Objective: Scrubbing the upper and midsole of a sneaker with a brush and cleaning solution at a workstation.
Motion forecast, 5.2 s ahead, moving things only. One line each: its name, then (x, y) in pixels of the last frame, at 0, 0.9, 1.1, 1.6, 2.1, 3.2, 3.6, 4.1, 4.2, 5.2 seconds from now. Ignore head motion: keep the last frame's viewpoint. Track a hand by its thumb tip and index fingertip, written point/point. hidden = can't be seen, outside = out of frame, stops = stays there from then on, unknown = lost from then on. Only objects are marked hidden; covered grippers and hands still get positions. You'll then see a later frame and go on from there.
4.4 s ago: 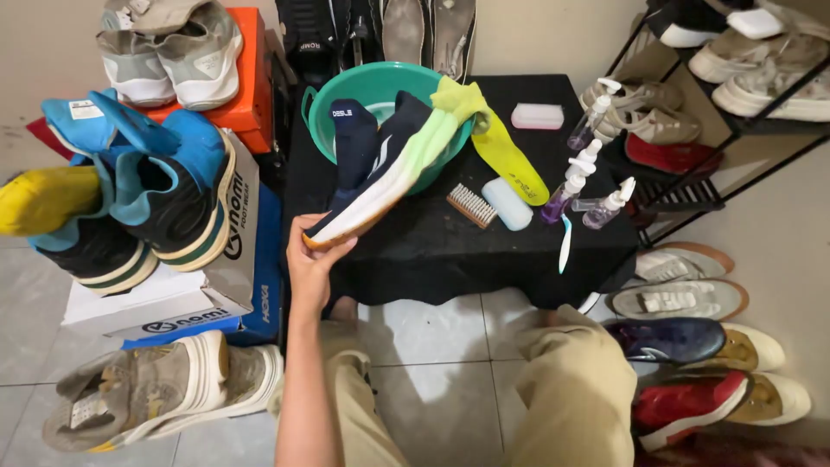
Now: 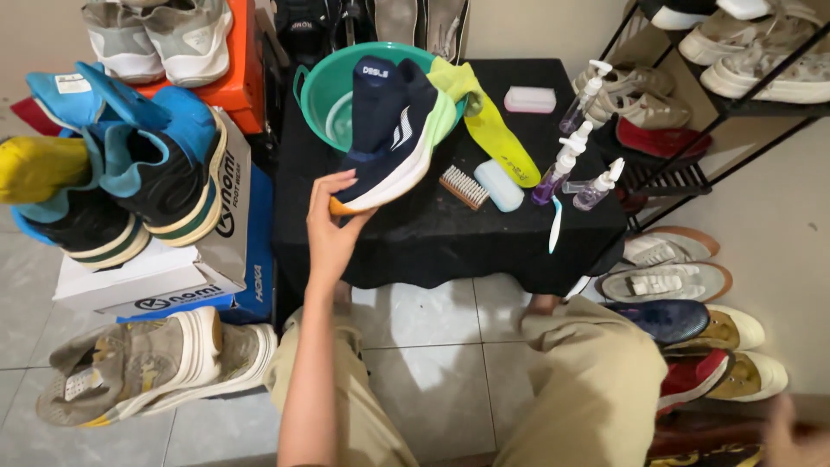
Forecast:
navy sneaker with white and lime sole: (392, 132) (389, 132) (393, 134) (396, 134) (405, 134) (379, 127) (395, 135) (411, 135) stops
wooden scrub brush with white bristles: (463, 187) (463, 187) (454, 184) (460, 195) (485, 192) (465, 78) (493, 141) (482, 184) (481, 177) (462, 212)
left hand: (374, 204)/(356, 186) (381, 206)/(352, 186) (386, 209)/(360, 190) (395, 208)/(370, 188) (414, 204)/(392, 181) (398, 186)/(375, 178) (414, 200)/(392, 189) (426, 208)/(414, 191) (427, 207)/(416, 191) (429, 211)/(422, 193)

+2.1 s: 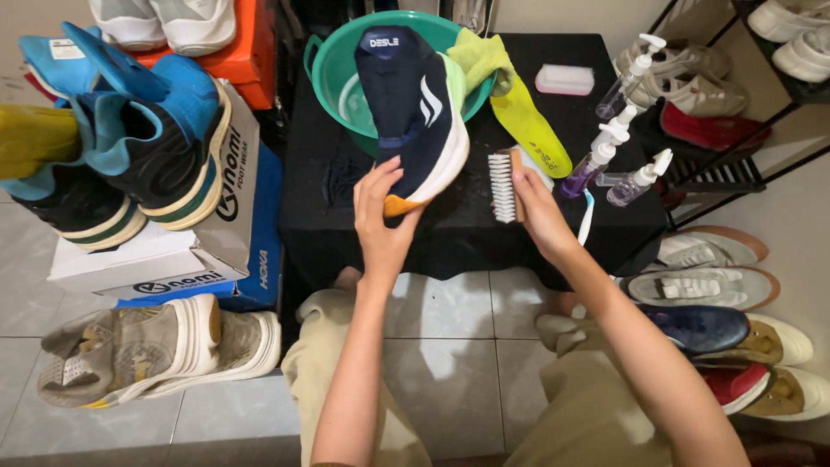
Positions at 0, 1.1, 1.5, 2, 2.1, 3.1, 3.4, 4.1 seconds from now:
navy sneaker with white and lime sole: (419, 117) (390, 108) (408, 117) (427, 118) stops
wooden scrub brush with white bristles: (507, 185) (492, 51) (521, 128) (505, 178) (505, 170) (480, 211) stops
left hand: (426, 197)/(402, 171) (409, 176)/(383, 166) (427, 192)/(402, 179) (440, 201)/(426, 182) (441, 200)/(429, 182) (443, 204)/(436, 184) stops
right hand: (518, 173)/(505, 168) (483, 71)/(506, 44) (583, 116)/(538, 108) (541, 152)/(499, 162) (529, 156)/(506, 143) (466, 231)/(488, 191) stops

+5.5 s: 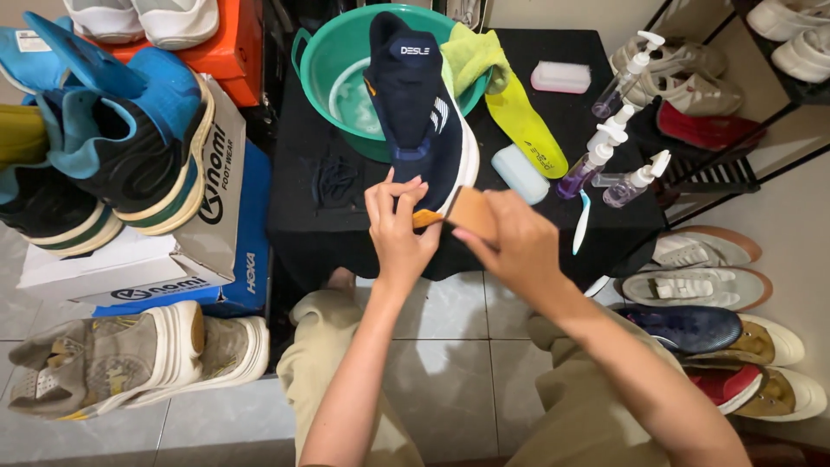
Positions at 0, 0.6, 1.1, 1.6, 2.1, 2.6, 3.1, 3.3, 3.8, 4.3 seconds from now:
wooden scrub brush with white bristles: (473, 213) (472, 214) (483, 199) (477, 210) (479, 204) (482, 199) (469, 216) (477, 204) (466, 228) (500, 201)
left hand: (440, 209)/(426, 191) (438, 209)/(428, 194) (440, 210)/(430, 195) (440, 210)/(430, 196) (436, 210)/(424, 195) (435, 210)/(426, 195) (435, 210)/(426, 196) (436, 211)/(429, 196) (451, 203)/(442, 179) (462, 199)/(443, 167)
right hand: (454, 232)/(483, 193) (451, 235)/(481, 192) (459, 219)/(495, 182) (452, 229)/(487, 190) (454, 225)/(490, 188) (459, 220)/(494, 184) (453, 238)/(481, 195) (455, 223)/(488, 185) (448, 248)/(478, 206) (484, 219)/(517, 181)

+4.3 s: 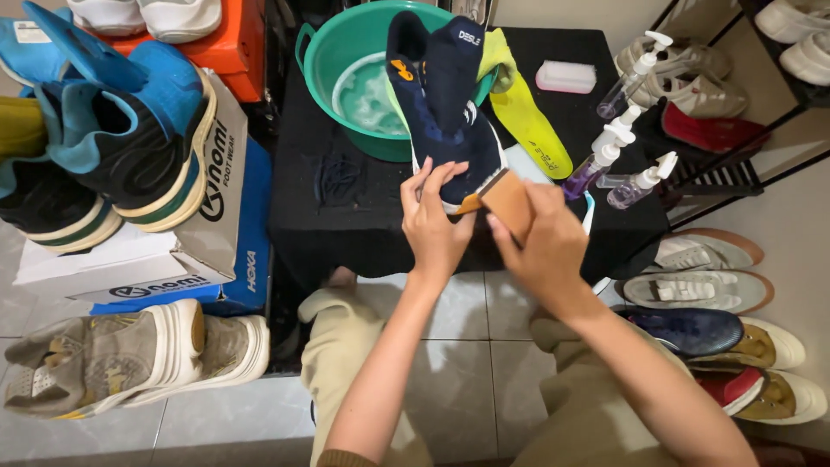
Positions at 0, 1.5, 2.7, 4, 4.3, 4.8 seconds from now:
navy sneaker with white and lime sole: (444, 113) (425, 119) stops
wooden scrub brush with white bristles: (507, 201) (459, 224) (470, 203) (461, 217) (459, 222) (482, 187)
left hand: (468, 199)/(450, 167) (425, 222)/(425, 184) (421, 223)/(418, 184) stops
right hand: (490, 219)/(525, 181) (453, 245)/(452, 217) (464, 226)/(468, 191) (457, 241)/(458, 209) (453, 245)/(450, 214) (473, 207)/(478, 175)

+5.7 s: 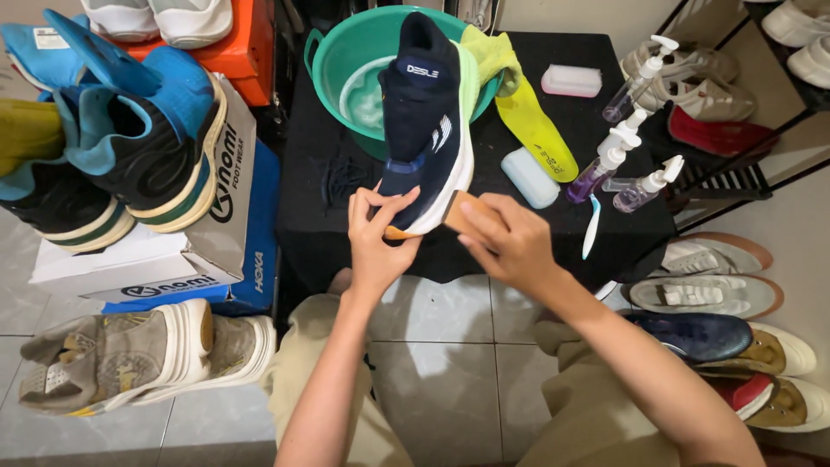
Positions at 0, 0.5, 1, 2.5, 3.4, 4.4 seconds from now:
wooden scrub brush with white bristles: (472, 215) (492, 183) (460, 214) (472, 191) (450, 223) (470, 199)
left hand: (420, 224)/(418, 192) (419, 224)/(421, 194) (414, 219)/(407, 179) (423, 227)/(409, 191) stops
right hand: (464, 238)/(461, 206) (482, 201)/(487, 170) (452, 235)/(451, 205) (462, 211)/(468, 180) (445, 245)/(443, 219) (459, 219)/(465, 188)

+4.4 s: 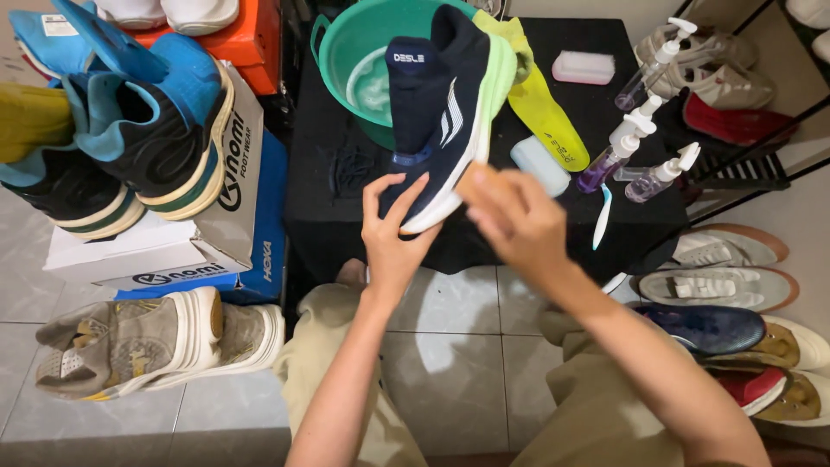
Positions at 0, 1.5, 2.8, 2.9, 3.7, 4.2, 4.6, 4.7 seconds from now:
wooden scrub brush with white bristles: (481, 187) (485, 185) (448, 240) (469, 212) (472, 213) (481, 195) (493, 185) (474, 215)
right hand: (470, 207)/(476, 176) (476, 204)/(485, 175) (446, 260)/(440, 236) (461, 232)/(470, 210) (463, 232)/(463, 211) (468, 217)/(475, 188) (480, 201)/(484, 175) (467, 233)/(458, 211)

